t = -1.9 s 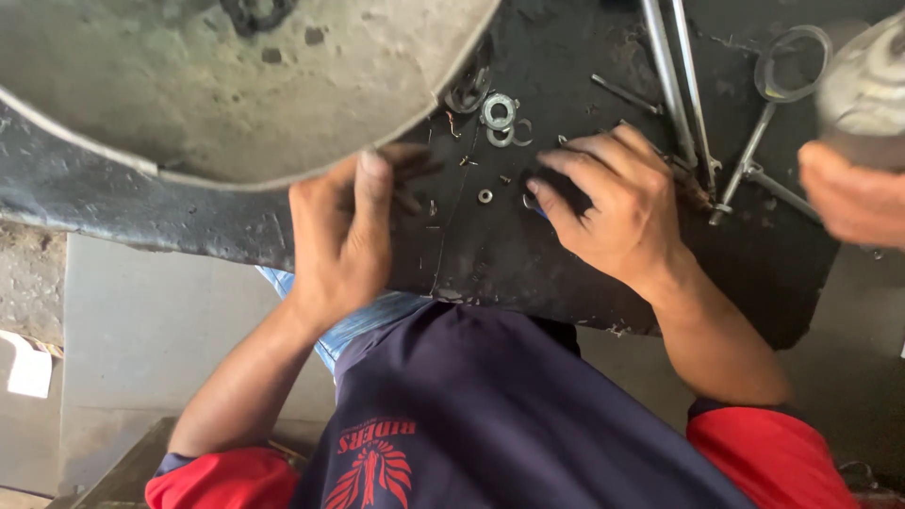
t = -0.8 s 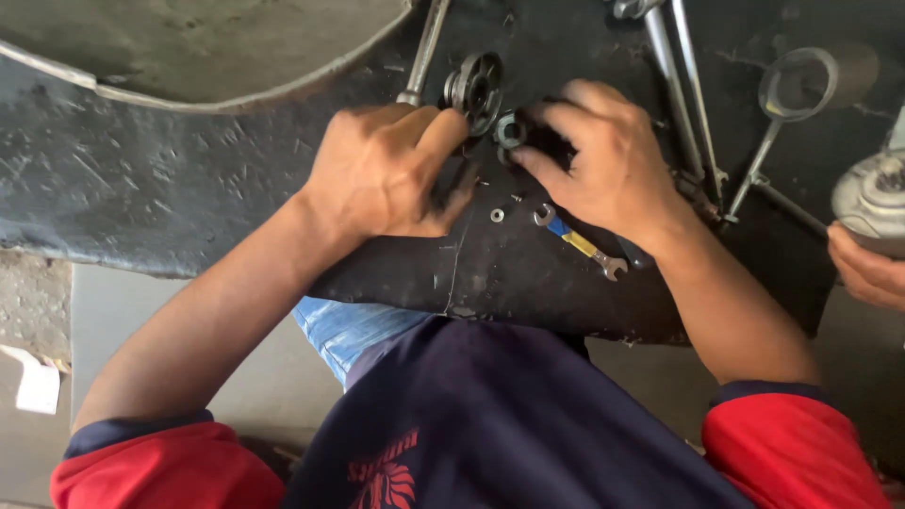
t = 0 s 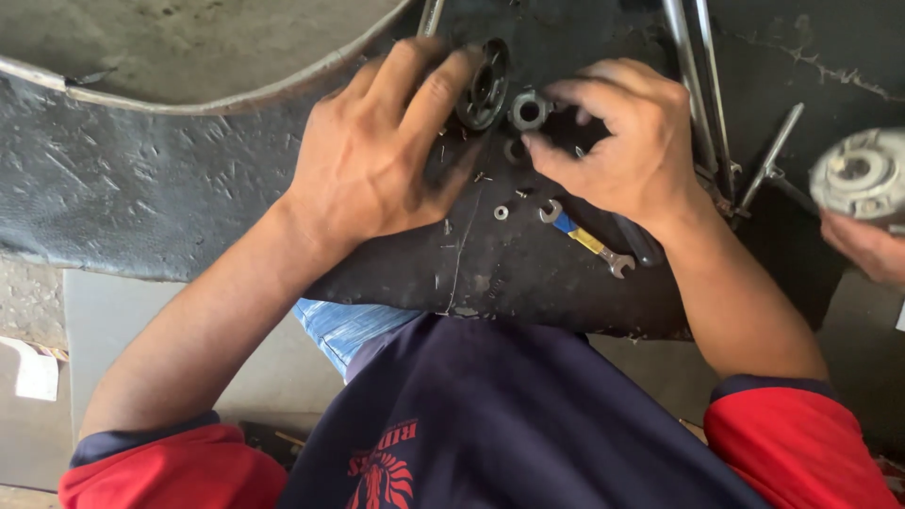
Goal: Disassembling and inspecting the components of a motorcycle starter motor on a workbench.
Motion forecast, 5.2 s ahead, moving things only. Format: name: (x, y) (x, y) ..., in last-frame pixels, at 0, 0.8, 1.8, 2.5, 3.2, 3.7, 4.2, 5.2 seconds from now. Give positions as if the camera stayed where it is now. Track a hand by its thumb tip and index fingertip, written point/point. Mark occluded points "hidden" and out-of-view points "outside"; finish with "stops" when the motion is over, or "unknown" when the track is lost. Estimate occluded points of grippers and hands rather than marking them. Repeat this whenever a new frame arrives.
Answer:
silver tabbed washer: (529, 110) (541, 105) (496, 164) (491, 177) (497, 180) (505, 187) (516, 171) (499, 173)
flat steel washer: (516, 150) (516, 150) (516, 150) (523, 155) (530, 162) (534, 168) (523, 167) (505, 168)
thin dark shim washer: (533, 159) (533, 159) hidden hidden hidden (539, 168) (526, 166) (509, 166)
left hand: (471, 146)/(474, 56) (470, 144)/(478, 45) (481, 186)/(498, 130) (473, 197)/(482, 146) (479, 207)/(492, 149) (495, 213)/(521, 148) (507, 206)/(524, 137) (489, 179)/(495, 135)
right hand: (536, 135)/(558, 98) (558, 114)/(566, 82) (546, 172)/(543, 134) (555, 156)/(559, 126) (530, 174)/(536, 139) (549, 167)/(556, 152) (559, 155)/(551, 138) (507, 199)/(515, 136)

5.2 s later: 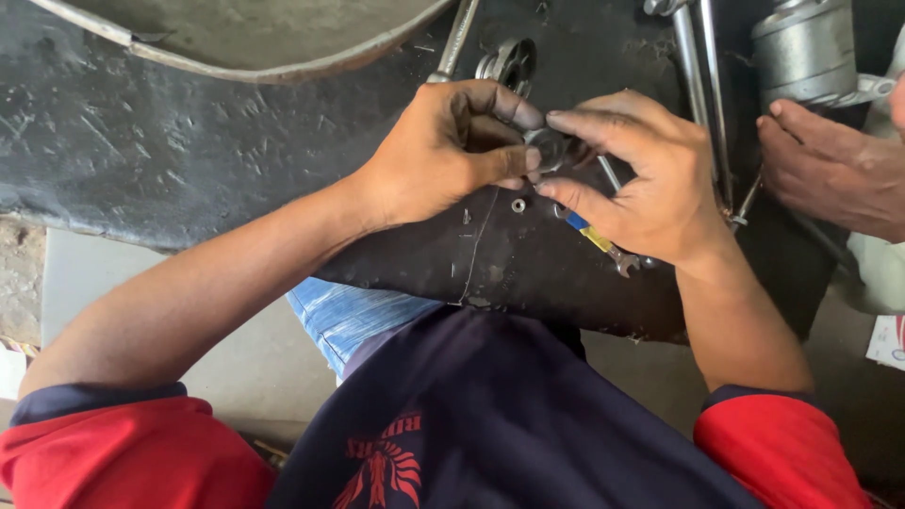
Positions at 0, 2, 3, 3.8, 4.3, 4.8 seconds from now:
small round silver nut: (519, 205) (519, 205) hidden (493, 184) hidden hidden
left hand: (529, 161)/(534, 124) (485, 177)/(479, 193) (504, 197)/(490, 175) (501, 200)/(485, 175) unknown
right hand: (542, 183)/(557, 122) (615, 27)/(624, 8) (577, 166)/(583, 139) (567, 182)/(568, 162) (583, 180)/(584, 163) outside

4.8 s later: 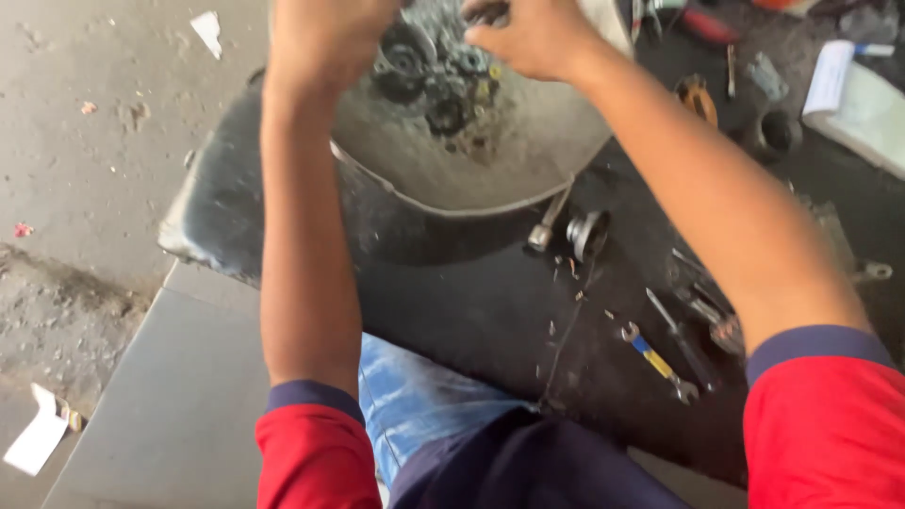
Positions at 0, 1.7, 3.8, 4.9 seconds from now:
silver terminal bolt: hidden hidden (469, 214) (518, 285)
right hand: (473, 32)/(474, 15) (620, 229)/(625, 220) unknown

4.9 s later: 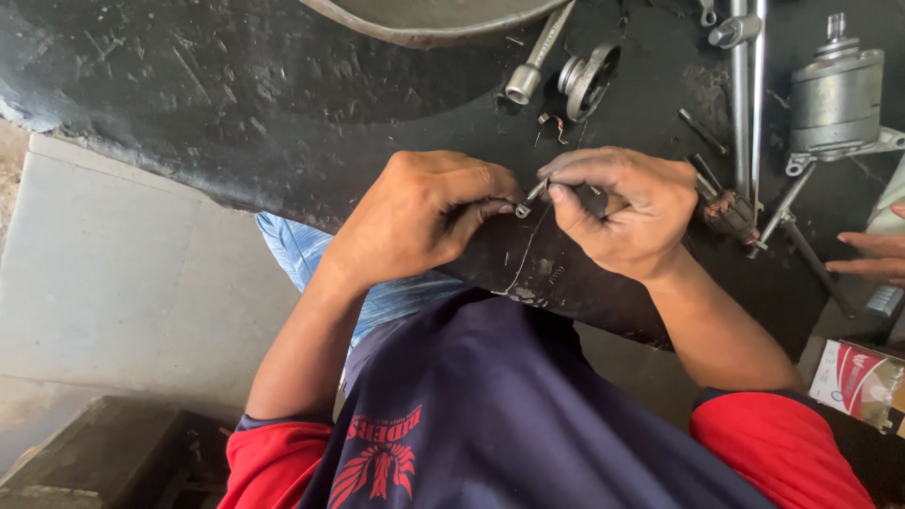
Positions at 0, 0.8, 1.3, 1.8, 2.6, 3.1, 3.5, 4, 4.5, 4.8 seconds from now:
silver terminal bolt: (537, 189) (545, 186) (527, 175) (529, 167) (540, 174) (534, 158) (526, 144) (545, 173) (542, 194) (539, 196)
small yellow washer: hidden hidden (518, 180) (524, 171) (536, 176) (529, 164) (522, 149) (540, 176) (542, 193) (564, 180)
left hand: (498, 211)/(510, 194) (484, 203)/(508, 191) (471, 202)/(495, 182) (484, 189)/(495, 171) (490, 190)/(507, 178) (486, 181)/(501, 165) (486, 171)/(495, 153) (489, 196)/(515, 178) (498, 203)/(515, 193) (500, 205)/(514, 191)

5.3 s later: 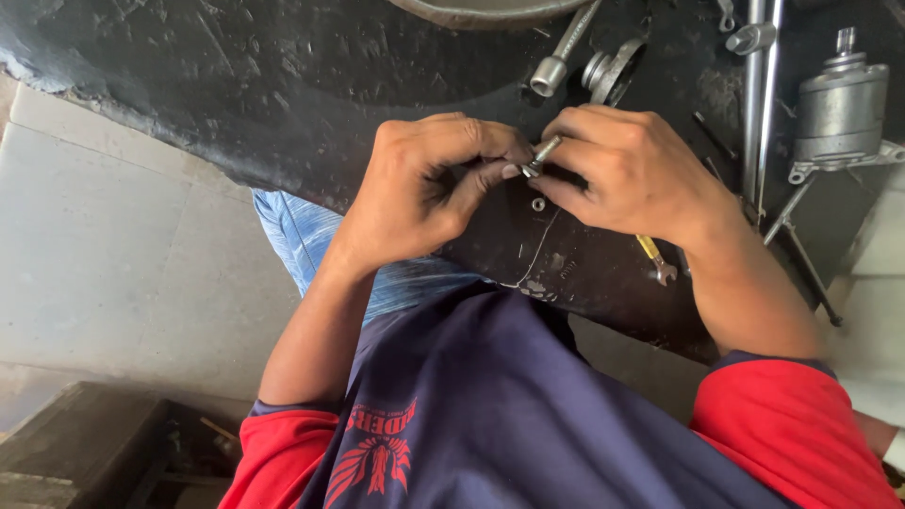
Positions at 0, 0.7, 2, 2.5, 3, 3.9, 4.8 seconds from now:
silver terminal bolt: (543, 154) (537, 151) (533, 144) (530, 139) (536, 153) (542, 164) (531, 148)

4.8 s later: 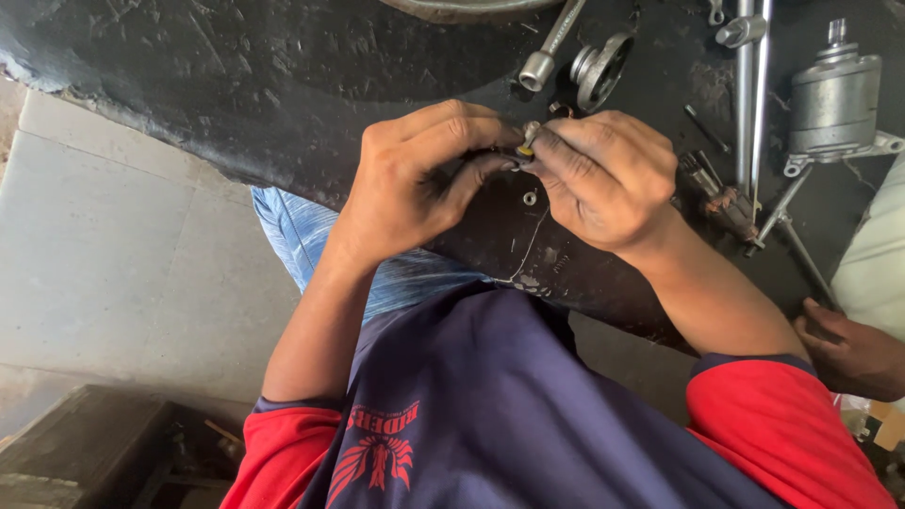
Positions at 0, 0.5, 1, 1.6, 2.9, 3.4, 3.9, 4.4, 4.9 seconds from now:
small round silver nut: (529, 198) (529, 198) (529, 198) hidden (553, 160) (549, 181) (539, 182) (599, 136) (561, 169)
silver terminal bolt: (529, 139) (522, 136) (526, 135) (532, 139) (542, 169) (551, 180) stops
small yellow washer: (525, 150) (520, 152) (525, 154) (529, 156) (535, 176) (539, 188) stops
left hand: (501, 159)/(508, 132) (502, 172)/(502, 145) (504, 172)/(509, 145) (501, 172)/(511, 148) (501, 188)/(515, 181) (495, 192)/(526, 186) (514, 191)/(521, 183) (505, 189)/(516, 180) (507, 198)/(521, 181)
right hand: (522, 154)/(534, 130) (557, 141)/(558, 121) (531, 172)/(531, 154) (527, 182)/(538, 166) (553, 157)/(561, 147) (549, 196)/(555, 163) (564, 208)/(570, 180) (587, 141)/(590, 124) (559, 166)/(567, 154)

